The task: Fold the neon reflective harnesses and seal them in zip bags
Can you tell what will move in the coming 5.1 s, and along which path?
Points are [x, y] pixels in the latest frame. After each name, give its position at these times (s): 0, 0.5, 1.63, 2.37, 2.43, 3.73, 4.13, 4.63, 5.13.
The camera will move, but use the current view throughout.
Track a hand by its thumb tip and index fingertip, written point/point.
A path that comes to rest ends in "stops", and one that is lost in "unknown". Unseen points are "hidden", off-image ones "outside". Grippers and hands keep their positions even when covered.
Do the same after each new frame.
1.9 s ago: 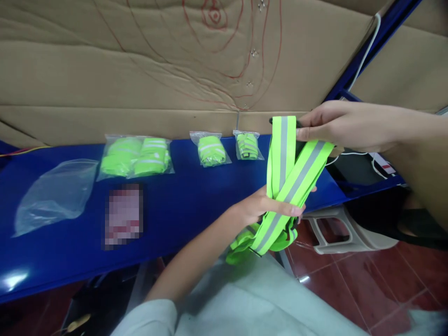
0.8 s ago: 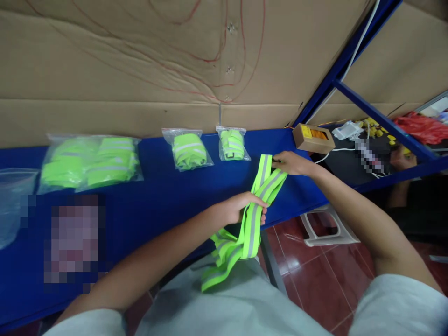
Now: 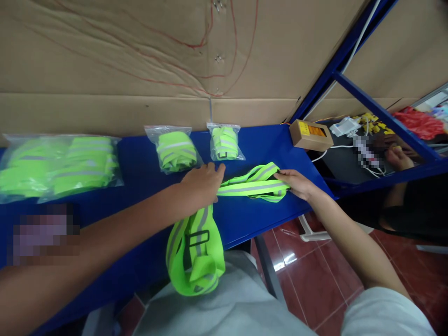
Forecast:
neon reflective harness: [214, 210] [224, 217] [229, 210] [228, 211] [228, 211] [228, 207] [231, 209] [232, 213] [234, 210]
left hand: [216, 202]/[226, 170] [268, 201]/[263, 172] [256, 196]/[267, 185] [258, 201]/[265, 188] [258, 201]/[266, 187] [263, 194]/[252, 170] [261, 192]/[255, 171] [262, 192]/[250, 173] [253, 204]/[248, 182]
right hand: [271, 175]/[272, 178] [275, 180]/[276, 182] [283, 166]/[284, 170] [281, 174]/[276, 169] [280, 174]/[277, 168] [261, 173]/[264, 159] [261, 168]/[268, 155] [260, 179]/[252, 167] [253, 181]/[249, 167]

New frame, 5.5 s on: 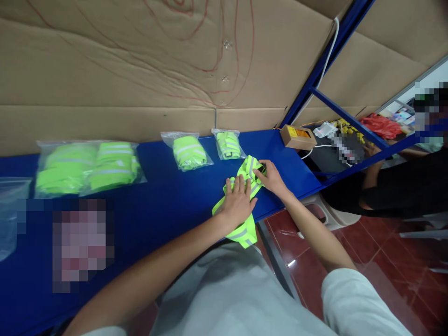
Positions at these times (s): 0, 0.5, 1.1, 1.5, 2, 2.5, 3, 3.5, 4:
neon reflective harness: [242, 200] [252, 194] [253, 196] [255, 198] [254, 199] [255, 193] [252, 193] [229, 185] [236, 181]
left hand: [256, 197]/[250, 179] [262, 196]/[257, 180] [262, 199]/[256, 187] [262, 216]/[257, 197] [252, 254]/[264, 213] [255, 183]/[260, 180] [257, 171]/[260, 160] [179, 200]/[186, 192] [216, 198]/[217, 187]
right hand: [255, 169]/[257, 161] [260, 170]/[261, 160] [254, 178]/[256, 169] [254, 183]/[258, 173] [252, 184]/[255, 174] [249, 195]/[248, 193] [247, 196]/[245, 184] [266, 169]/[259, 167] [272, 173]/[269, 170]

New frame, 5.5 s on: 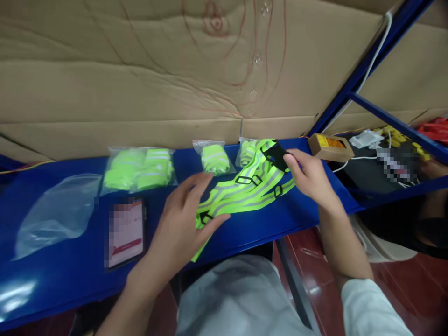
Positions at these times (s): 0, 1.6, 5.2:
neon reflective harness: [245, 187] [209, 205] [210, 181]
left hand: [223, 210]/[212, 174] [207, 140]/[207, 127] [200, 104]/[209, 84]
right hand: [285, 157]/[278, 159] [214, 111]/[209, 110] [230, 80]/[216, 76]

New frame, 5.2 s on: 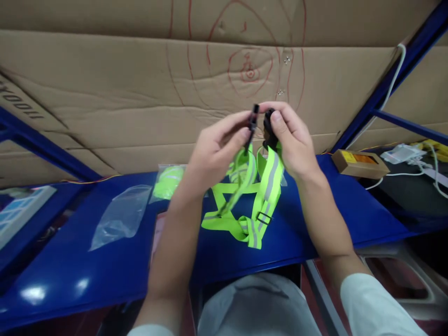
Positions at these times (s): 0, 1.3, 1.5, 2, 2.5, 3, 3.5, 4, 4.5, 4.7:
neon reflective harness: [251, 187] [247, 187] [246, 190] [248, 193] [249, 193] [251, 188] [244, 181] [257, 179] [259, 187] [252, 182]
left hand: [251, 128]/[255, 115] [240, 143]/[249, 128] [241, 146]/[251, 134] [248, 151]/[259, 137] [253, 156]/[268, 133] [262, 159]/[262, 126] [244, 157]/[240, 120] [254, 149]/[265, 108] [253, 134]/[258, 108] [255, 131]/[256, 116]
right hand: [272, 111]/[258, 109] [253, 133]/[257, 127] [252, 138]/[249, 120] [257, 131]/[245, 114] [261, 124]/[249, 113] [266, 117]/[252, 110] [267, 147]/[256, 143] [250, 143]/[245, 132] [254, 136]/[247, 133] [263, 121]/[257, 124]

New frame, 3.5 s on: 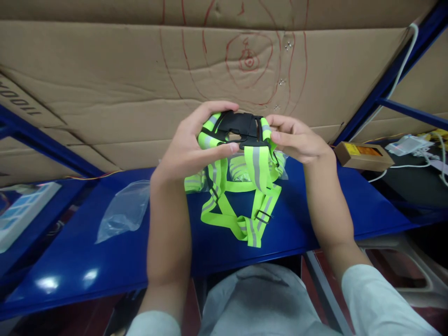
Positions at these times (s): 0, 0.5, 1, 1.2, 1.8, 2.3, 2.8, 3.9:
neon reflective harness: [244, 174] [256, 171] [259, 180] [252, 174] [251, 168] [252, 166] [250, 163] [249, 163]
left hand: [243, 149]/[239, 110] [253, 139]/[264, 95] [251, 124]/[257, 96] [253, 121]/[256, 106] [259, 147]/[258, 126] [256, 134]/[253, 127] [258, 133]/[251, 123] [260, 141]/[252, 127]
right hand: [267, 138]/[256, 134] [249, 133]/[244, 123] [254, 126]/[247, 125] [262, 110]/[256, 115] [253, 120]/[266, 119] [254, 119]/[257, 107] [251, 118]/[260, 100] [248, 126]/[259, 92]

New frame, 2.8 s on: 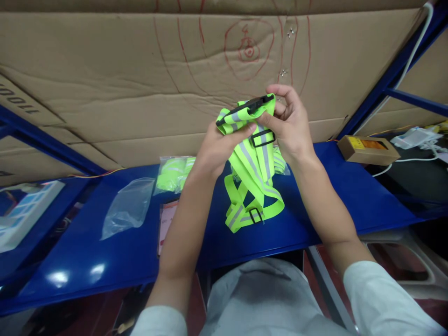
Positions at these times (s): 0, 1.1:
left hand: [260, 126]/[252, 117] [262, 135]/[253, 121]
right hand: [252, 111]/[261, 92] [249, 120]/[261, 83]

